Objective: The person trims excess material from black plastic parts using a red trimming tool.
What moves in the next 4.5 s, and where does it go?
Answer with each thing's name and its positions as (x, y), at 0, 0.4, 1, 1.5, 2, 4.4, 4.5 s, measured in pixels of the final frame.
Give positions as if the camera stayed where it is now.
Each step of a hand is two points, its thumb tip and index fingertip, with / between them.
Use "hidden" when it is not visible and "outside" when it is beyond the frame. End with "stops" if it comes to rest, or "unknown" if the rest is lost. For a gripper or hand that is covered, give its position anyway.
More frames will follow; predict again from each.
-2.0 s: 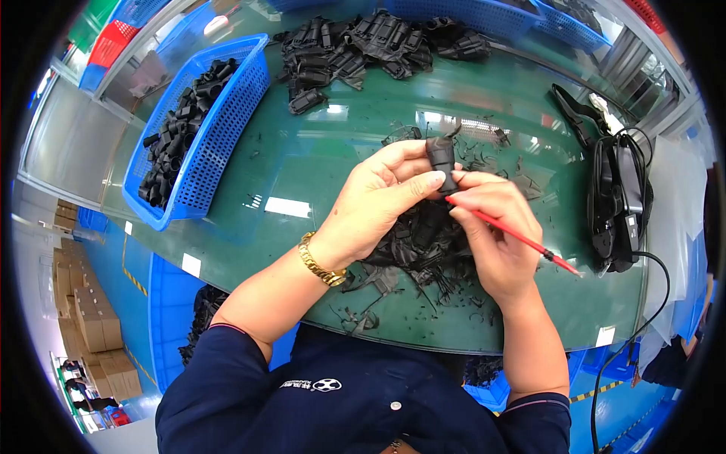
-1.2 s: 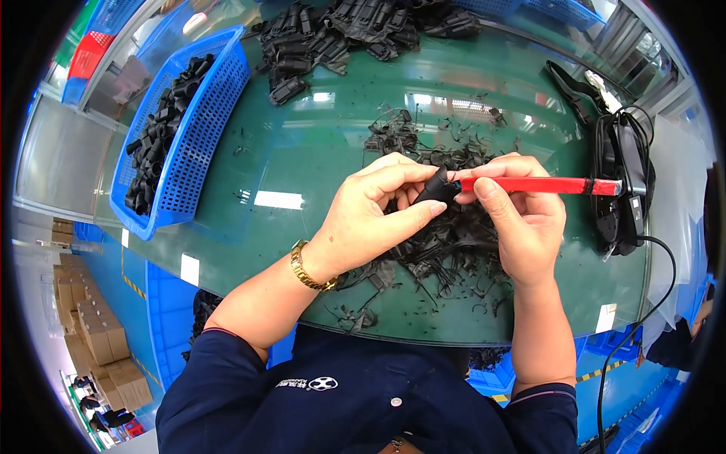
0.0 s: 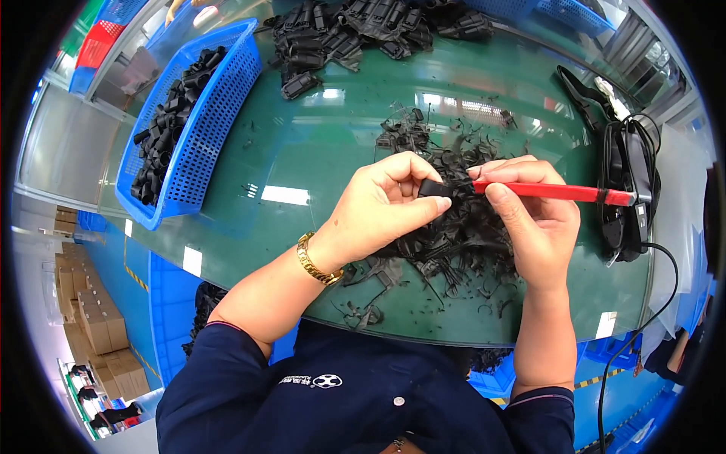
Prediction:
red trimming knife: (551, 192) (540, 197) (505, 254) (537, 206) (482, 265) (509, 251) (501, 257)
right hand: (486, 191)/(490, 180) (480, 201)/(480, 186) (473, 196)/(475, 177) (472, 203)/(475, 190) (450, 214)/(448, 198) (459, 210)/(466, 196) (457, 214)/(460, 198)

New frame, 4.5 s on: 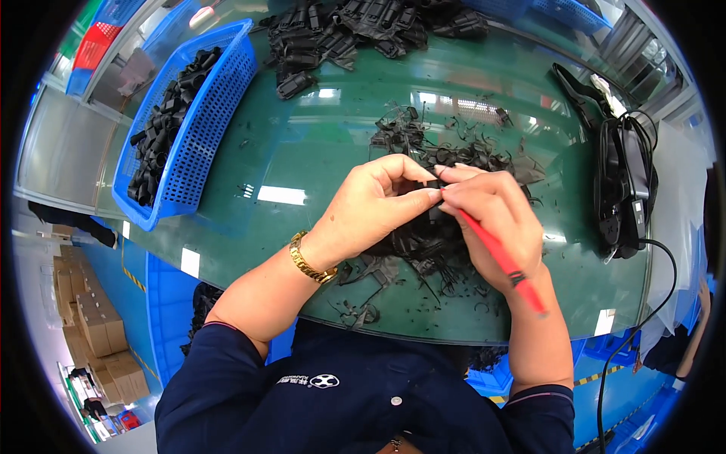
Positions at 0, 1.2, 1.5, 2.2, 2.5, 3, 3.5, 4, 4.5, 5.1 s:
red trimming knife: (497, 252) (504, 191) (515, 173) (552, 168) (543, 160) (551, 162) (552, 206) (549, 182) (536, 179) (558, 169)
black plastic tube part: (433, 186) (400, 132) (398, 132) (318, 60) hidden hidden hidden hidden hidden hidden
black plastic tube part: hidden hidden hidden hidden hidden hidden (446, 167) (433, 150) (433, 164) (460, 131)
left hand: (432, 197)/(435, 185) (384, 129)/(389, 134) (382, 124)/(381, 143) (285, 65)/(304, 64) (159, 74)/(193, 54) (437, 210)/(432, 189) (440, 175)/(429, 162) (419, 159)/(414, 154) (418, 164)/(412, 154) (413, 237)/(432, 214)
right hand: (452, 209)/(455, 193) (462, 204)/(461, 199) (477, 176)/(473, 167) (517, 156)/(511, 148) (508, 149)/(501, 140) (516, 147)/(510, 140) (488, 185)/(494, 169) (492, 167)/(494, 154) (485, 174)/(484, 160) (509, 156)/(510, 146)

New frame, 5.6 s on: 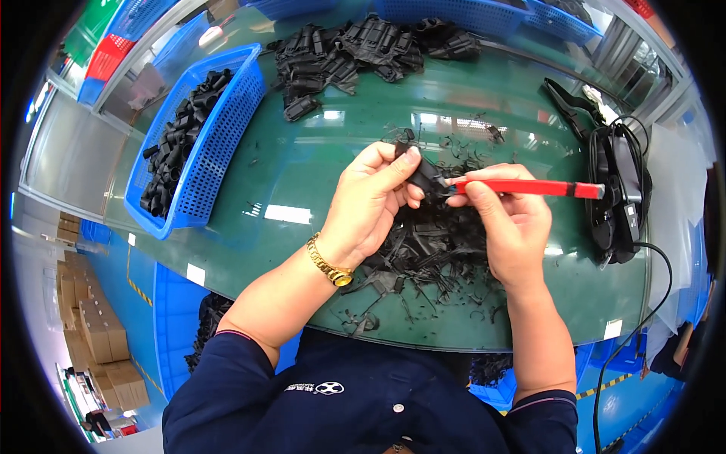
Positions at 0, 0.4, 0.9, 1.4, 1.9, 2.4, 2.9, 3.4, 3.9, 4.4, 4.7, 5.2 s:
red trimming knife: (528, 187) (467, 228) (496, 170) (448, 226) (512, 176) (488, 182) (410, 254) (504, 171) (509, 167) (505, 159) (502, 157) (498, 161)
black plastic tube part: (422, 173) (392, 151) (431, 191) (394, 158) (415, 180) (424, 196) (412, 177) (412, 183) (444, 191) (456, 170) (430, 182) (432, 187)
left hand: (412, 154)/(412, 163) (367, 131)/(377, 142) (420, 178)/(423, 173) (378, 144)/(385, 154) (398, 158)/(409, 171) (429, 198)/(429, 191) (397, 157)/(408, 176) (397, 149)/(419, 182) (403, 162)/(421, 162) (424, 188)/(416, 163) (410, 172)/(419, 174) (408, 168)/(419, 181)
right hand: (476, 185)/(475, 176) (421, 245)/(419, 240) (459, 199)/(459, 201) (433, 237)/(442, 226) (455, 207)/(463, 191) (451, 214)/(459, 212) (411, 266)/(421, 251) (466, 197)/(467, 194) (468, 191)/(477, 189) (489, 170)/(474, 185) (484, 179)/(462, 189) (477, 185)/(461, 193)

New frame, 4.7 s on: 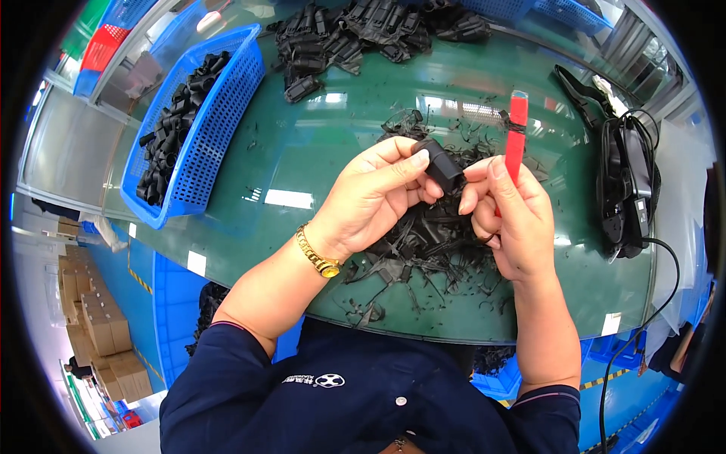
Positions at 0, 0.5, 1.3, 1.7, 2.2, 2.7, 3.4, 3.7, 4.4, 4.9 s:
red trimming knife: (515, 141) (512, 145) (557, 178) (556, 195) (549, 203) (575, 183) (556, 172) (535, 175) (519, 173) (518, 174)
black plastic tube part: (439, 166) (441, 171) (431, 165) (439, 173) (443, 170) (441, 172) (435, 162) (439, 171) (435, 180) (435, 176)
left hand: (418, 154)/(428, 157) (415, 150)/(427, 164) (410, 148)/(433, 160) (416, 150)/(445, 168) (419, 154)/(435, 173) (416, 159)/(422, 178) (436, 175)/(431, 158) (440, 186)/(435, 166) (431, 176)/(424, 171) (420, 171)/(416, 167)
right hand: (497, 163)/(473, 173) (489, 169)/(472, 178) (561, 162)/(522, 161) (490, 191)/(500, 172) (479, 190)/(489, 175) (514, 169)/(525, 157) (502, 170)/(510, 154) (484, 183)/(492, 168) (468, 190)/(473, 177) (469, 188)/(474, 174)

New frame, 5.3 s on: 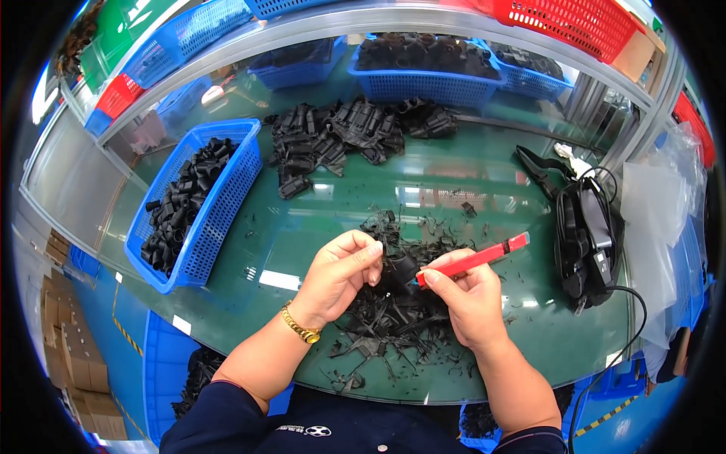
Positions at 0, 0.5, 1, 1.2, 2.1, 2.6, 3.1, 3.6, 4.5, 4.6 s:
red trimming knife: (473, 260) (468, 268) (471, 253) (470, 261) (470, 254) (478, 261) (486, 272) (477, 268) (482, 247) (481, 247)
black plastic tube part: (399, 268) (398, 259) (397, 282) (397, 280) (387, 278) (399, 264) (401, 255) (399, 244) (400, 253) (399, 256)
left hand: (374, 246)/(375, 250) (399, 266)/(407, 256) (413, 288)/(411, 275) (418, 287)/(410, 280) (404, 288)/(403, 286) (402, 270)/(411, 235) (391, 255)/(392, 240) (386, 248)/(395, 229) (399, 267)/(394, 243) (400, 270)/(395, 244)
right hand: (429, 276)/(434, 264) (424, 283)/(430, 271) (425, 277)/(429, 272) (423, 285)/(429, 278) (423, 288)/(427, 283) (435, 272)/(429, 266) (451, 266)/(438, 256) (429, 271)/(420, 258) (442, 254)/(444, 241) (440, 254)/(441, 243)

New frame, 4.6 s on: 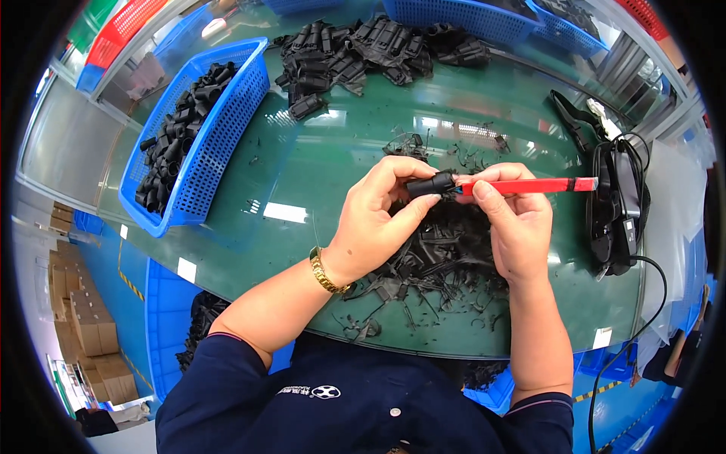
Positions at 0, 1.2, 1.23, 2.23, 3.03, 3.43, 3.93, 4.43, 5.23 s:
red trimming knife: (528, 186) (527, 187) (526, 187) (517, 222) (528, 184) (534, 185) (530, 184) (517, 198) (519, 223)
black plastic tube part: (431, 185) (432, 193) (432, 194) (432, 193) (430, 184) (441, 195) (436, 206) (428, 211) (431, 202)
left hand: (432, 202)/(427, 171) (436, 205)/(430, 178) (435, 203)/(430, 177) (433, 199)/(426, 169) (422, 183)/(439, 157) (436, 203)/(432, 176) (442, 216)/(440, 185) (442, 224)/(431, 206) (441, 213)/(436, 199)
right hand: (481, 187)/(483, 175) (481, 186)/(480, 177) (481, 186)/(480, 177) (469, 195)/(473, 186) (484, 183)/(488, 180) (486, 186)/(485, 176) (487, 188)/(486, 181) (462, 205)/(461, 196) (458, 206)/(464, 197)

